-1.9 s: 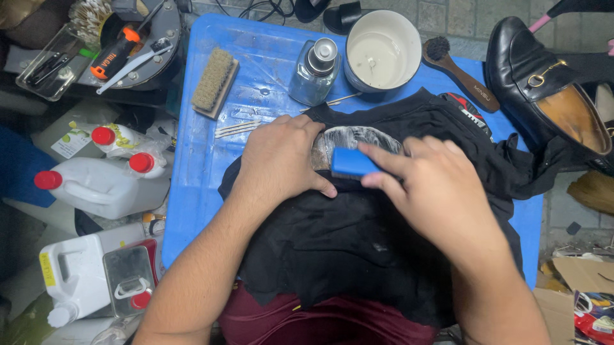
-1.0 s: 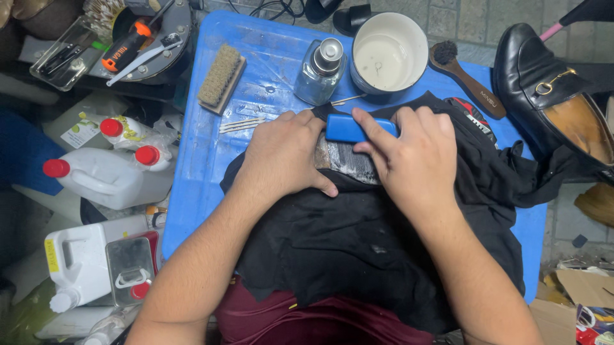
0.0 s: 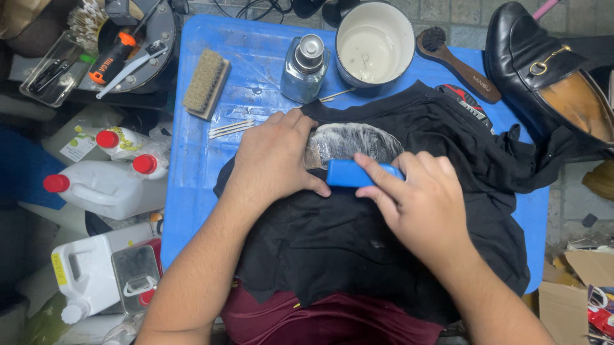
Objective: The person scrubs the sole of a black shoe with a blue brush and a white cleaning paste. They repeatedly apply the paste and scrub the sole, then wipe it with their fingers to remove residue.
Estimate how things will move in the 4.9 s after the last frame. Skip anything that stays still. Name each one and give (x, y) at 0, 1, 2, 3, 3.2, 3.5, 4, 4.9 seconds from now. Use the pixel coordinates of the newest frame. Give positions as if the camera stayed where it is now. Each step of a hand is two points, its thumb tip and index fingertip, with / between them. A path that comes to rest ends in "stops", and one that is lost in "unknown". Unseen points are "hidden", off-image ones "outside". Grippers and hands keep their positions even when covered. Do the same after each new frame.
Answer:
blue scrub brush: (366, 175) (387, 124) (405, 131) (414, 186) (398, 199) (388, 140) (363, 149) (356, 182)
black shoe with worn sole: (314, 148) (314, 149) (316, 150) (315, 164) (314, 161) (318, 166) (317, 166) (317, 157)
left hand: (324, 197)/(308, 127) (321, 198)/(309, 128) (323, 197)/(311, 129) (314, 206)/(316, 141) stops
right hand: (358, 194)/(355, 157) (384, 141)/(383, 106) (406, 149)/(412, 120) (415, 208)/(412, 170) (404, 218)/(395, 182) (395, 158)/(384, 126) (370, 166)/(357, 135) (358, 200)/(342, 168)

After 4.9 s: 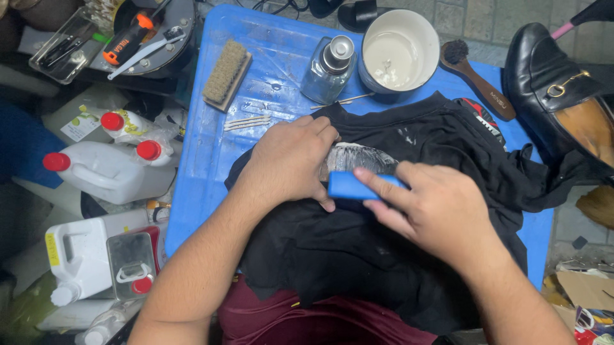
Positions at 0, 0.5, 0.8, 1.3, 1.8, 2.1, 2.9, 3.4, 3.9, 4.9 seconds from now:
blue scrub brush: (368, 188) (367, 195) (378, 143) (379, 138) (373, 168) (375, 163) (404, 197) (392, 201) (420, 185) (427, 204)
left hand: (325, 210)/(329, 143) (326, 210)/(330, 142) (325, 210)/(323, 146) (325, 209)/(324, 146) (326, 212)/(325, 142) (325, 211)/(326, 142) (330, 201)/(334, 128) (329, 199)/(330, 130) stops
right hand: (369, 206)/(356, 173) (371, 209)/(358, 176) (374, 163)/(368, 127) (377, 155)/(368, 128) (372, 191)/(363, 156) (373, 189)/(365, 155) (407, 213)/(395, 180) (390, 220)/(387, 189) (411, 202)/(419, 173) (420, 215)/(423, 186)

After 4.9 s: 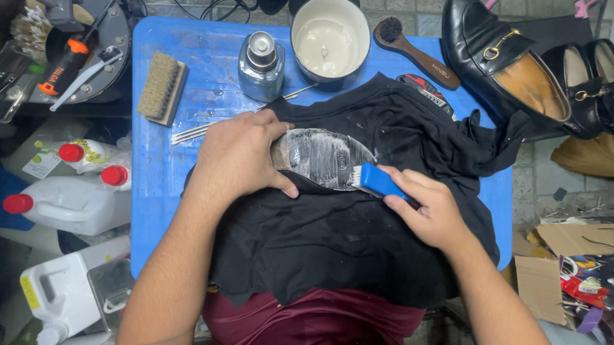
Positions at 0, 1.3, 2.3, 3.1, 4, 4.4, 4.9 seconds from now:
blue scrub brush: (389, 186) (365, 128) (363, 227) stops
black shoe with worn sole: (281, 153) (283, 155) (289, 149) (300, 144) (284, 144) (294, 146) (296, 139)
black cloth: (338, 211) (338, 211) (338, 211) (339, 199) (328, 199) (332, 197) (331, 195)
left hand: (290, 198)/(284, 131) (292, 200)/(285, 129) (300, 195)/(289, 105) (318, 186)/(285, 86) (322, 179)/(290, 94) (325, 181)/(292, 88) (325, 183)/(287, 74)
right hand: (384, 198)/(383, 168) (370, 142)/(363, 113) (362, 245)/(353, 208) (425, 138)/(447, 113) (313, 148)/(301, 115) (366, 126)/(362, 99) (352, 150)/(343, 106)

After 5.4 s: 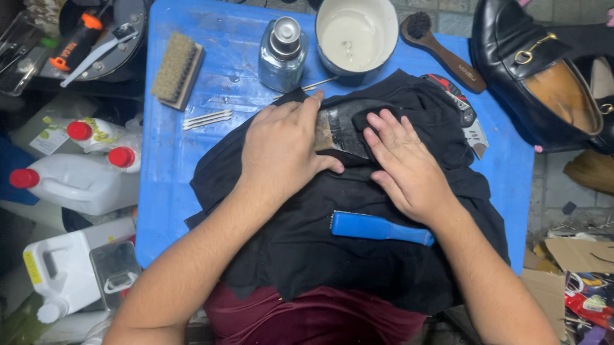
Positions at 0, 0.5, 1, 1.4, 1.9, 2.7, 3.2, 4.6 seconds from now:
black shoe with worn sole: (319, 132) (315, 132) (313, 137) (313, 138) (312, 139) (312, 142) stops
left hand: (341, 176)/(317, 94) (338, 175)/(317, 72) (321, 184)/(331, 70) (317, 187)/(329, 70) (322, 187)/(323, 63) (322, 188)/(315, 67) (321, 189)/(323, 69) (411, 124)/(387, 122)
right hand: (369, 177)/(364, 129) (340, 186)/(324, 153) (355, 181)/(336, 154) (388, 179)/(373, 155) (366, 159)/(357, 121) (335, 156)/(318, 122) (395, 179)/(384, 169) (481, 118)/(478, 124)

